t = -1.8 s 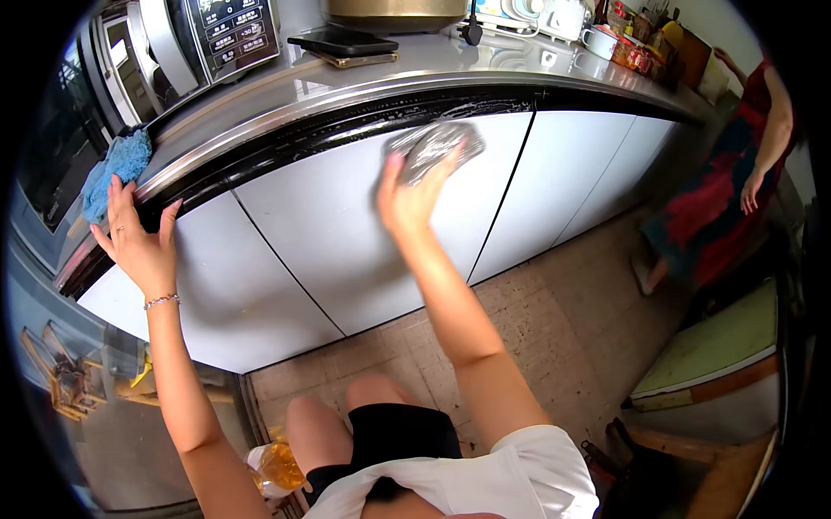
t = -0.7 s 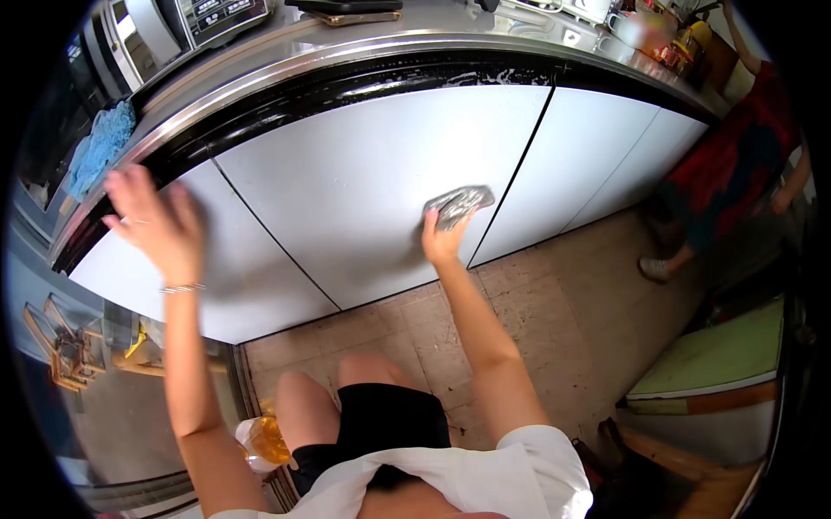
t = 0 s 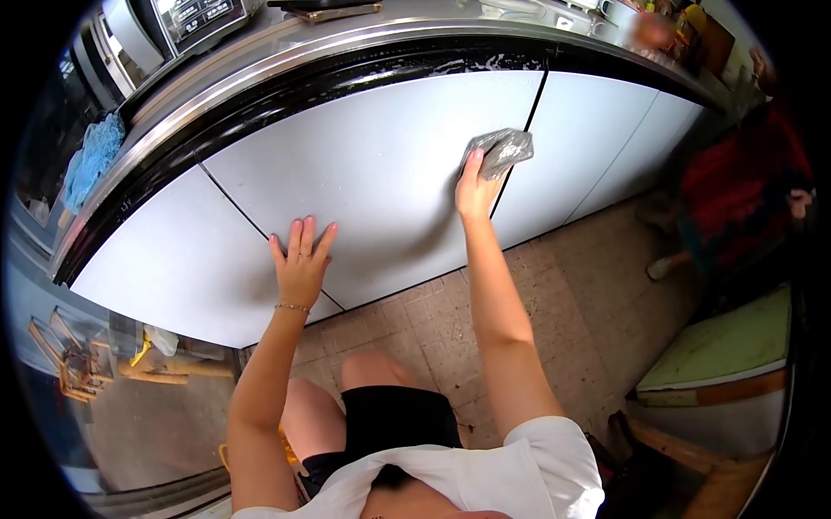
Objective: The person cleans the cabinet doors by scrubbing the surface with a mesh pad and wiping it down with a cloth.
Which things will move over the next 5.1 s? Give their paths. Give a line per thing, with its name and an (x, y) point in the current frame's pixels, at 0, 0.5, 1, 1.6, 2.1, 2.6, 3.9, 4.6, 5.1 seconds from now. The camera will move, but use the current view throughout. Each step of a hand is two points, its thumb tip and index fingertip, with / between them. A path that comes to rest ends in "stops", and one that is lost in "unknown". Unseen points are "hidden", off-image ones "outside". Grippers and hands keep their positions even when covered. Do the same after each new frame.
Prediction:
silver mesh scrubbing pad: (500, 151) (486, 171) (469, 169) (437, 233) (425, 240) (445, 237) (479, 214) (481, 214) (458, 227)
right hand: (472, 156)/(503, 148) (461, 171)/(478, 161) (438, 172)/(460, 159) (414, 232)/(430, 229) (409, 243)/(431, 230) (433, 235)/(433, 231) (475, 212)/(466, 210) (477, 210)/(466, 208) (438, 229)/(460, 218)

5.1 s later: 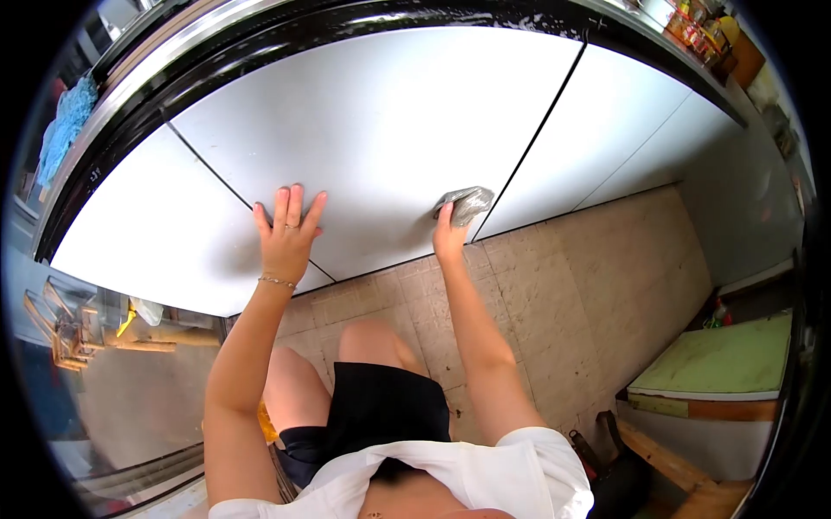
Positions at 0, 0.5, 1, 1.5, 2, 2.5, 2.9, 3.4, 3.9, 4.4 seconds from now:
silver mesh scrubbing pad: (465, 204) (382, 147) (409, 164) (415, 165) (284, 102) (240, 154) (266, 122) (274, 143) (233, 120) (218, 143)
right hand: (443, 204)/(468, 194) (356, 176)/(402, 129) (376, 184)/(410, 146) (387, 184)/(434, 149) (254, 143)/(294, 92) (220, 201)/(240, 153) (243, 179)/(256, 125) (262, 192)/(264, 151) (219, 180)/(219, 135) (210, 200)/(209, 161)

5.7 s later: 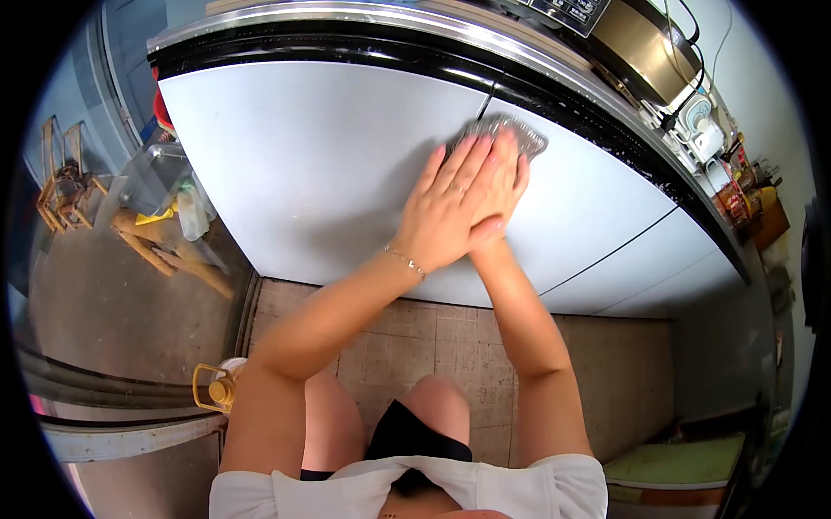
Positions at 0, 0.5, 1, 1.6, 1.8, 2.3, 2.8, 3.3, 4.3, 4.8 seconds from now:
silver mesh scrubbing pad: (503, 136) (506, 132) (486, 169) (490, 148) (488, 153) (472, 185) (487, 166) (554, 146) (469, 98) (210, 69)
left hand: (499, 218)/(492, 155) (504, 219)/(494, 158) (487, 244)/(477, 186) (488, 228)/(479, 166) (487, 235)/(478, 175) (474, 255)/(466, 199) unknown
right hand: (453, 168)/(477, 138) (458, 163)/(479, 131) (445, 199)/(464, 170) (446, 180)/(465, 148) (444, 187)/(464, 156) (437, 208)/(457, 178) (445, 196)/(467, 165) (484, 156)/(518, 131) (418, 134)/(443, 100) (206, 111)/(195, 79)

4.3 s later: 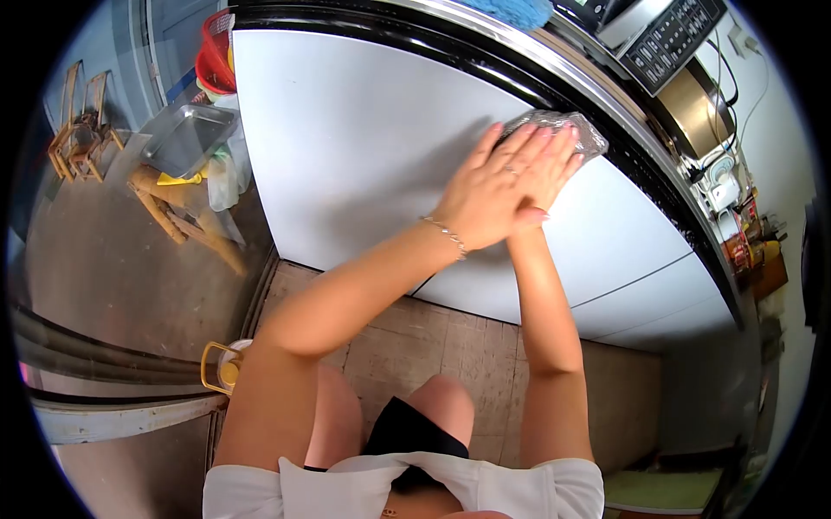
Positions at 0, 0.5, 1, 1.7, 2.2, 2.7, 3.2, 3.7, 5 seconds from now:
silver mesh scrubbing pad: (558, 132) (308, 31) (498, 117) (278, 126) (281, 150) (259, 160) (289, 196) (327, 263) (350, 282)
left hand: (545, 216)/(549, 149) (327, 93)/(290, 44) (477, 211)/(471, 134) (303, 194)/(275, 156) (304, 213)/(278, 174) (286, 208)/(258, 180) (280, 209)/(290, 215) (321, 278)/(301, 268) (311, 271)/(329, 270)
right hand: (501, 152)/(529, 126) (291, 75)/(285, 38) (458, 150)/(473, 117) (287, 163)/(271, 137) (289, 181)/(270, 158) (269, 189)/(256, 165) (300, 221)/(286, 200) (338, 268)/(323, 253) (367, 267)/(353, 266)

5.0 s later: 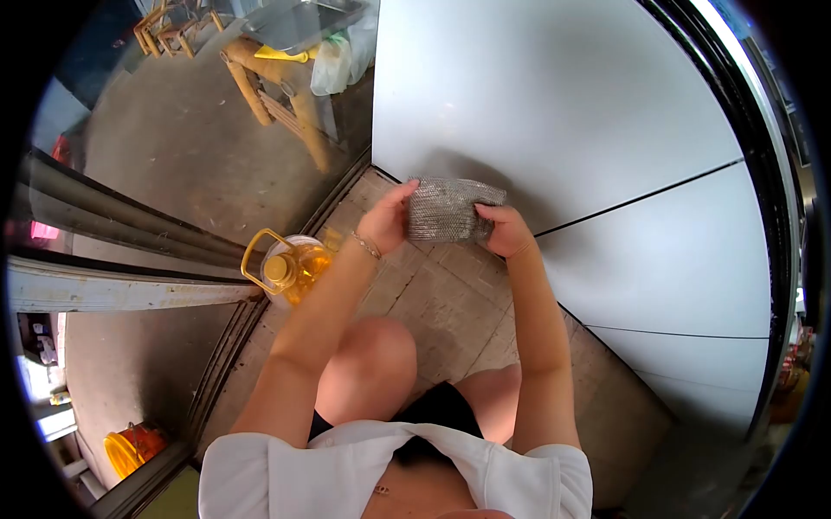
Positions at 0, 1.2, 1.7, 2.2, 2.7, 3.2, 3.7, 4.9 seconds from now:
silver mesh scrubbing pad: (453, 210) (565, 202) (574, 214) (592, 204) (623, 188) (612, 192) (647, 176) (459, 26)
left hand: (414, 183)/(432, 190) (552, 212)/(581, 201) (568, 222)/(595, 211) (581, 217)/(606, 202) (618, 213)/(649, 185) (599, 210)/(630, 187) (636, 190)/(667, 164) (522, 76)/(488, 29)
right hand: (479, 201)/(462, 194) (591, 281)/(590, 269) (574, 290)/(570, 280) (572, 287)/(568, 278) (569, 296)/(565, 286) (608, 270)/(605, 256) (655, 238)/(678, 210) (774, 209)/(799, 204)

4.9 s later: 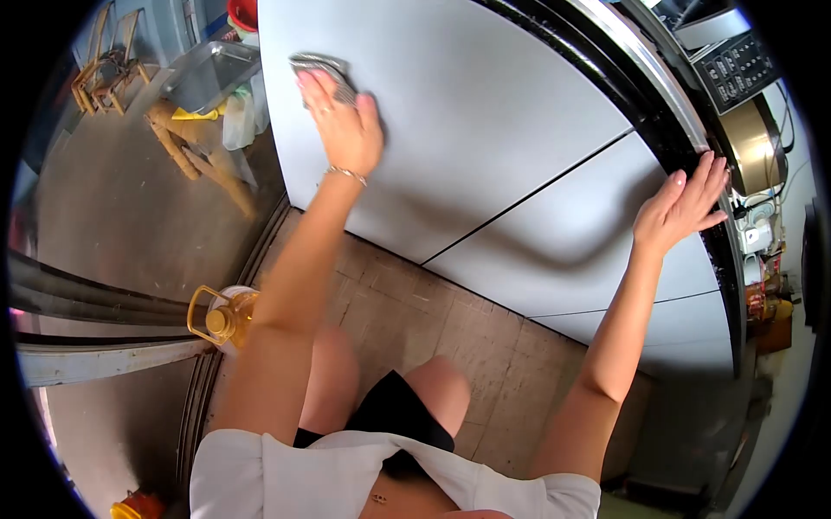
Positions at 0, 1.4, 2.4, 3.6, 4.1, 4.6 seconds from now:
silver mesh scrubbing pad: (325, 75) (454, 122) (416, 166) (359, 186) (376, 175) (323, 137)
left hand: (391, 107)/(350, 72) (480, 158)/(450, 125) (447, 190)/(428, 159) (395, 186)/(368, 165) (407, 194)/(390, 163) (355, 150)/(328, 132)
right hand: (679, 171)/(713, 156) (500, 248)/(492, 234) (454, 257)/(447, 248) (465, 229)/(460, 214) (442, 247)/(437, 238) (404, 216)/(400, 207)

